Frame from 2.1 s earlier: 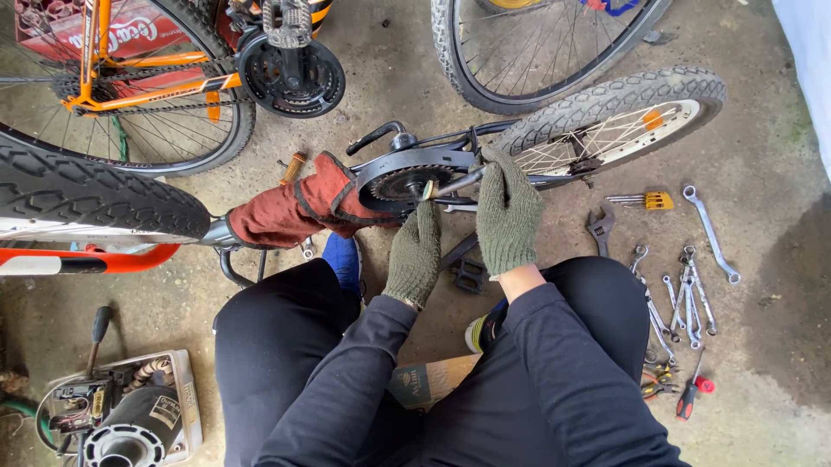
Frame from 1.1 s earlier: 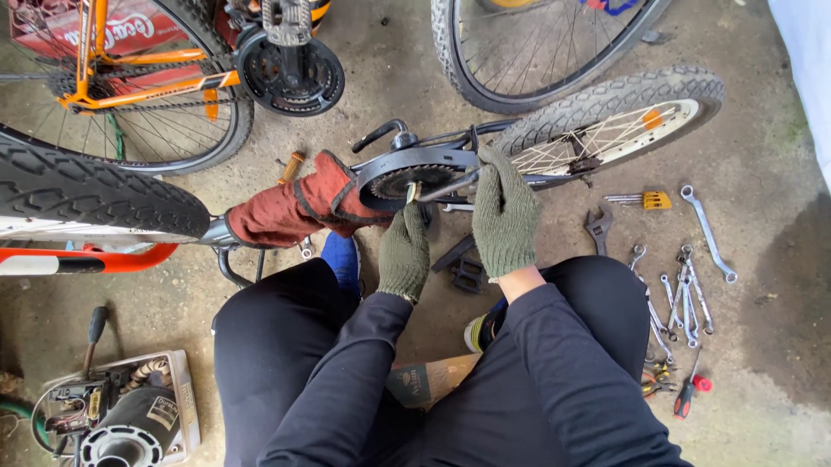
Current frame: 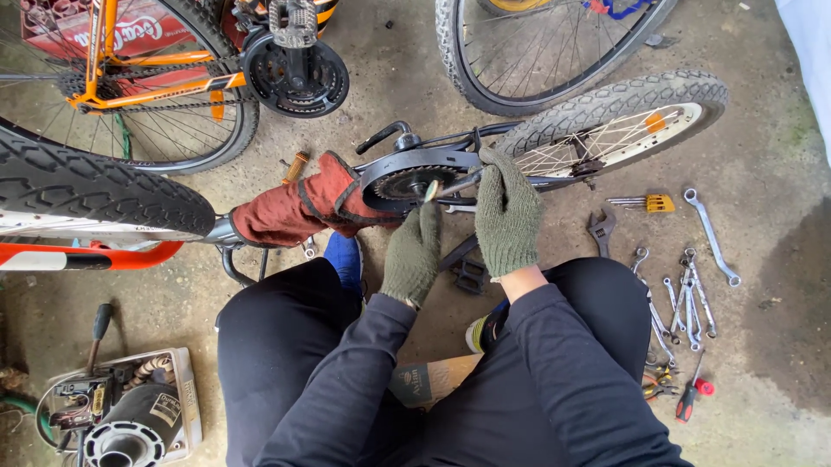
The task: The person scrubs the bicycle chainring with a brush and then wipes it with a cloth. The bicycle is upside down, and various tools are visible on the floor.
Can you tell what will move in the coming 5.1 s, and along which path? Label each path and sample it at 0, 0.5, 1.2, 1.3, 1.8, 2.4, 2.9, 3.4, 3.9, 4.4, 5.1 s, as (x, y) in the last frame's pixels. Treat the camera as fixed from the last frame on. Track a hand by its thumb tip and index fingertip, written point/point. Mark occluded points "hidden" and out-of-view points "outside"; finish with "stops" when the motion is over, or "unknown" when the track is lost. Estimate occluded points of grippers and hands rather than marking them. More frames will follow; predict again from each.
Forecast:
toothbrush: (430, 197) (417, 197) (420, 197) (437, 198) (437, 214) (415, 197) (431, 201) (420, 201) (430, 205) (437, 201) (421, 200)
left hand: (443, 235)/(429, 218) (425, 210)/(426, 224) (423, 212)/(428, 226) (436, 215)/(439, 228) (441, 224)/(443, 236) (418, 209)/(422, 223) (437, 214)/(443, 230) (427, 214)/(429, 229) (434, 217)/(435, 237) (437, 213)/(444, 230) (429, 216)/(440, 218)

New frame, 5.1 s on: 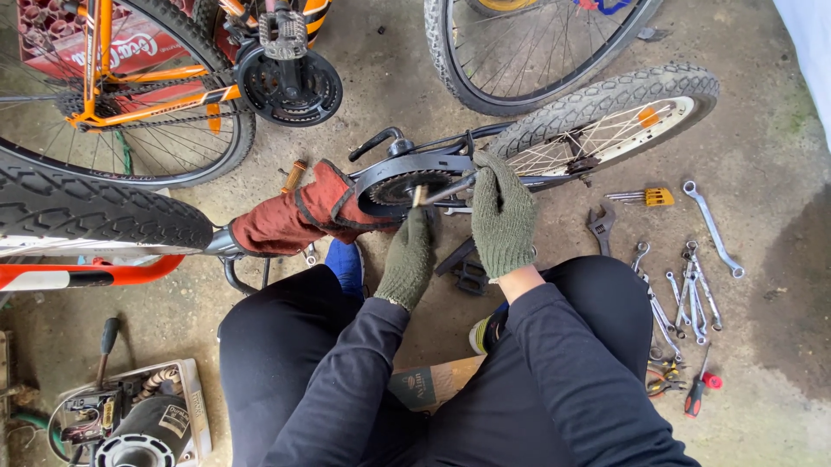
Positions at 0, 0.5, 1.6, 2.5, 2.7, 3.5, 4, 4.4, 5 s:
toothbrush: (418, 202) (423, 206) (410, 208) (442, 216) (435, 222) (421, 206) (421, 207) (411, 204) (415, 215)
left hand: (427, 218)/(439, 220) (432, 219)/(439, 226) (418, 216)/(429, 230) (434, 231)/(445, 237) (436, 236)/(441, 251) (423, 218)/(431, 235) (421, 223)/(433, 235) (416, 212)/(428, 220) (428, 221)/(431, 226)
right hand: (480, 169)/(476, 152) (477, 169)/(484, 157) (470, 170)/(481, 168) (472, 171)/(481, 156) (463, 186)/(480, 163) (472, 172)/(482, 163) (466, 171)/(478, 164) (467, 170)/(474, 149) (421, 278)/(437, 259)

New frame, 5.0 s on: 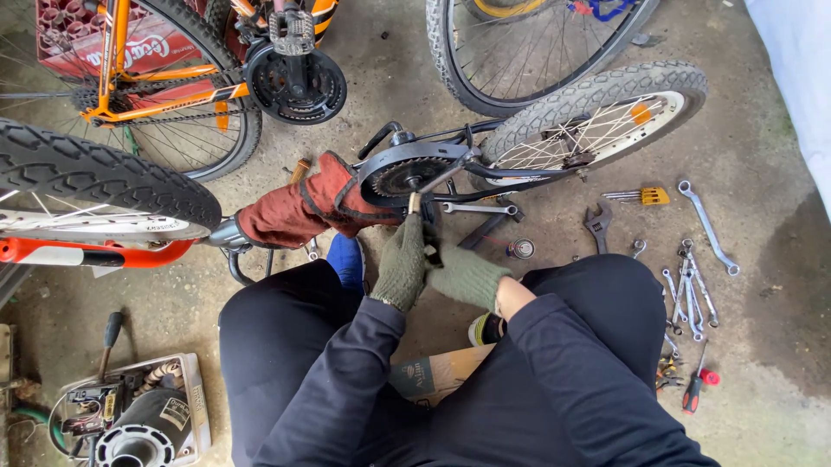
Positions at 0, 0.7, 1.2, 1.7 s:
toothbrush: (414, 209) (495, 202) (427, 212) (438, 210)
left hand: (427, 214)/(430, 221) (473, 171)/(477, 135) (373, 186)/(363, 172) (351, 206)/(343, 192)
right hand: (419, 271)/(434, 254) (503, 226)/(503, 206) (436, 253)/(435, 220) (439, 249)/(440, 220)

